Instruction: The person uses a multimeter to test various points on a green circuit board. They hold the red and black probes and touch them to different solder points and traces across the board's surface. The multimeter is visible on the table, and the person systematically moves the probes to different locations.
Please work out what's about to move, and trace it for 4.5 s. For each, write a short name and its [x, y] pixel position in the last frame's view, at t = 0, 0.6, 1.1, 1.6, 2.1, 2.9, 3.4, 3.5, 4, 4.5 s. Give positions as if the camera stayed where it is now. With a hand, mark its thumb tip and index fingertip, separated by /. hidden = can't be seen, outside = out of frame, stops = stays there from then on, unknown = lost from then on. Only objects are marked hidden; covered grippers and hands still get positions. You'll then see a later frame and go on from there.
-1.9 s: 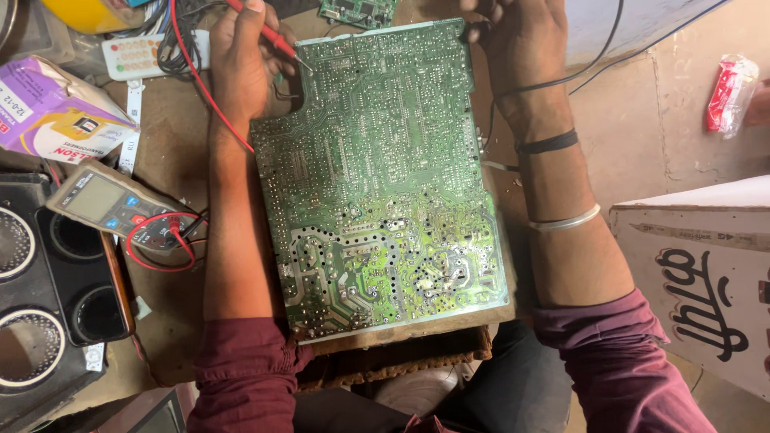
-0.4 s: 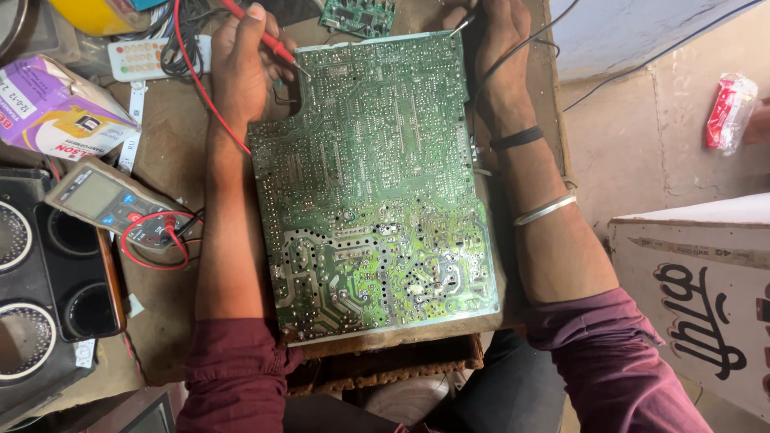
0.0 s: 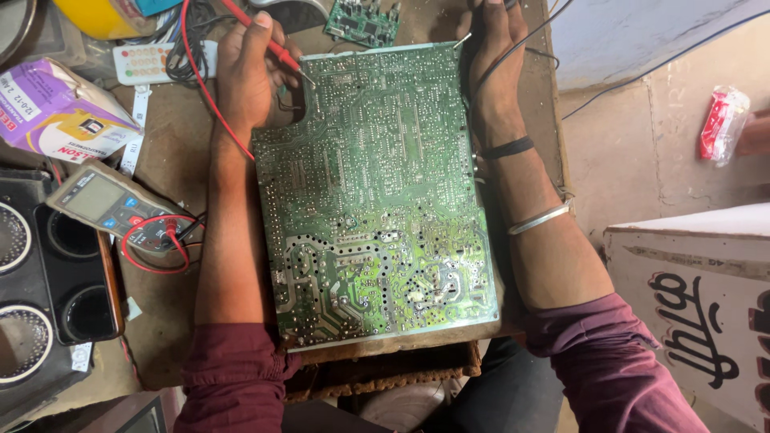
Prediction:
black multimeter probe: [500, 11] [505, 3] [508, 2] outside [476, 29] [470, 35] [469, 36] [469, 35] hidden hidden
right hand: outside/[473, 2] outside/[477, 4] outside outside/[476, 7] outside/[468, 14] [494, 7]/[467, 36] [489, 7]/[466, 36] [488, 4]/[467, 37] outside/[468, 21] outside/[482, 13]

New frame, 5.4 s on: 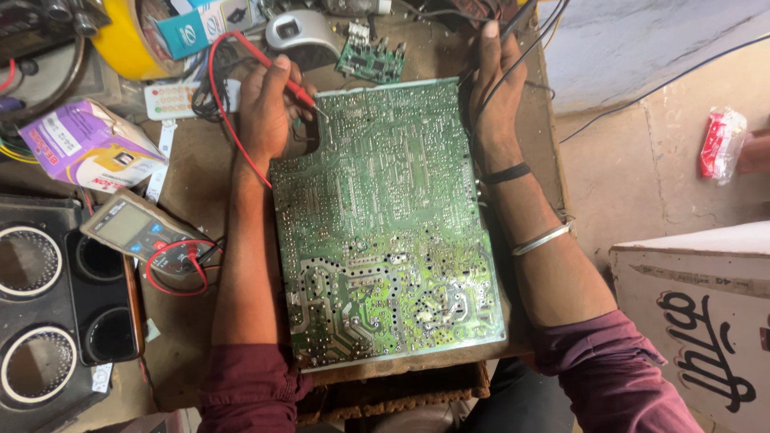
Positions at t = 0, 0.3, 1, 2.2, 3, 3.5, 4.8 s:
black multimeter probe: [505, 32] [503, 34] [503, 35] [503, 33] [500, 33] [496, 32] [425, 126]
right hand: [494, 29]/[475, 42] [490, 31]/[471, 36] [489, 32]/[471, 38] [488, 30]/[469, 43] [487, 29]/[472, 42] [483, 31]/[464, 42] [386, 119]/[390, 99]

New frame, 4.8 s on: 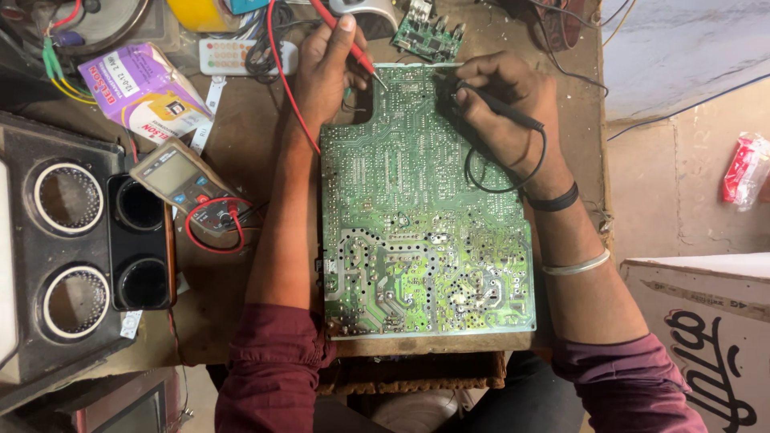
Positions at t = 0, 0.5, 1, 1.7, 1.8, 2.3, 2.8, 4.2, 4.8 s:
black multimeter probe: [499, 107] [493, 101] [492, 104] [490, 107] [491, 106] [490, 107] [482, 106] stops
left hand: [340, 21]/[360, 47] [342, 18]/[361, 44] [340, 21]/[360, 47] [341, 26]/[360, 52] [342, 27]/[359, 53] [341, 27]/[358, 50] [341, 27]/[358, 52] [341, 24]/[361, 52] [348, 25]/[369, 23]
right hand: [460, 95]/[465, 74] [461, 92]/[471, 79] [459, 94]/[470, 83] [454, 97]/[462, 87] [454, 96]/[462, 86] [453, 99]/[459, 88] [444, 102]/[452, 85] [451, 94]/[458, 78] [451, 103]/[454, 88]

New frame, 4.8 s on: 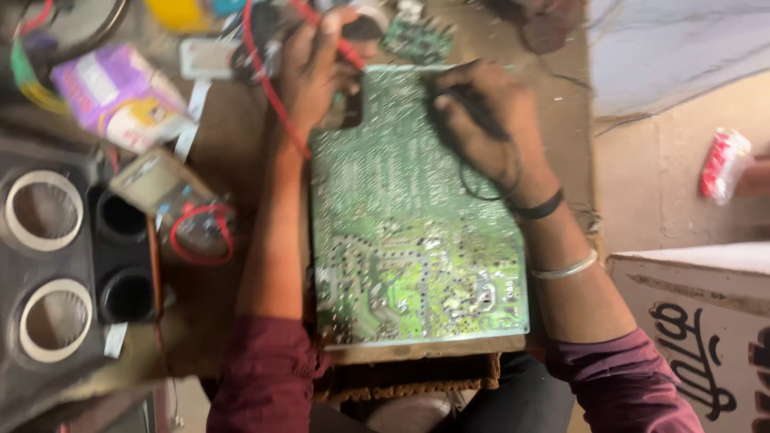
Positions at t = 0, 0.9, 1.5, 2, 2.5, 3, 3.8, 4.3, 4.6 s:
red multimeter probe: [333, 37] [302, 23] [307, 23] [305, 30] [312, 21] [306, 24] [306, 23] [306, 26] [312, 30]
black multimeter probe: [473, 109] [479, 107] [480, 107] [474, 115] [475, 113] [471, 114] [465, 106] [455, 110] [457, 112]
left hand: [328, 21]/[350, 19] [298, 7]/[312, 20] [303, 10]/[323, 34] [326, 36]/[328, 19] [328, 25]/[327, 16] [320, 21]/[324, 11] [319, 26]/[327, 19] [319, 25]/[330, 26] [325, 26]/[335, 27]
right hand: [439, 102]/[441, 86] [460, 103]/[459, 81] [463, 107]/[462, 84] [453, 112]/[452, 88] [458, 111]/[457, 86] [449, 112]/[451, 86] [438, 105]/[435, 81] [423, 103]/[423, 78] [423, 105]/[423, 79]

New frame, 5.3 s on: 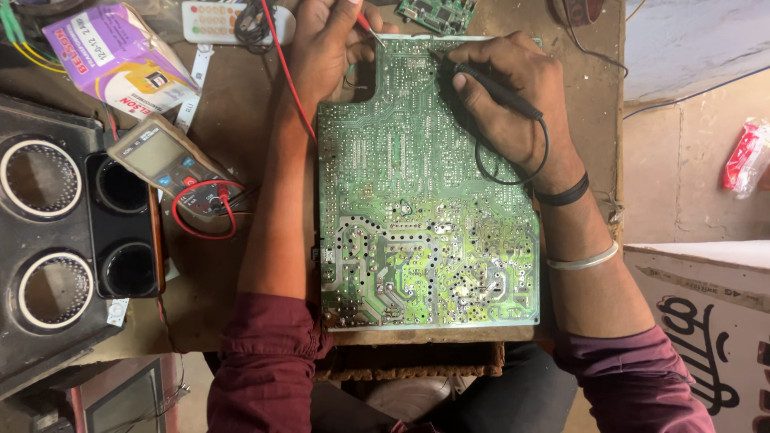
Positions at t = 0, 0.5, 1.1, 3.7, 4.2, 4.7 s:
black multimeter probe: [496, 89] [494, 88] [490, 85] [526, 90] [514, 90] [505, 92]
right hand: [458, 82]/[460, 58] [458, 82]/[456, 58] [456, 76]/[456, 53] [487, 83]/[480, 72] [478, 85]/[469, 77] [476, 88]/[466, 79]

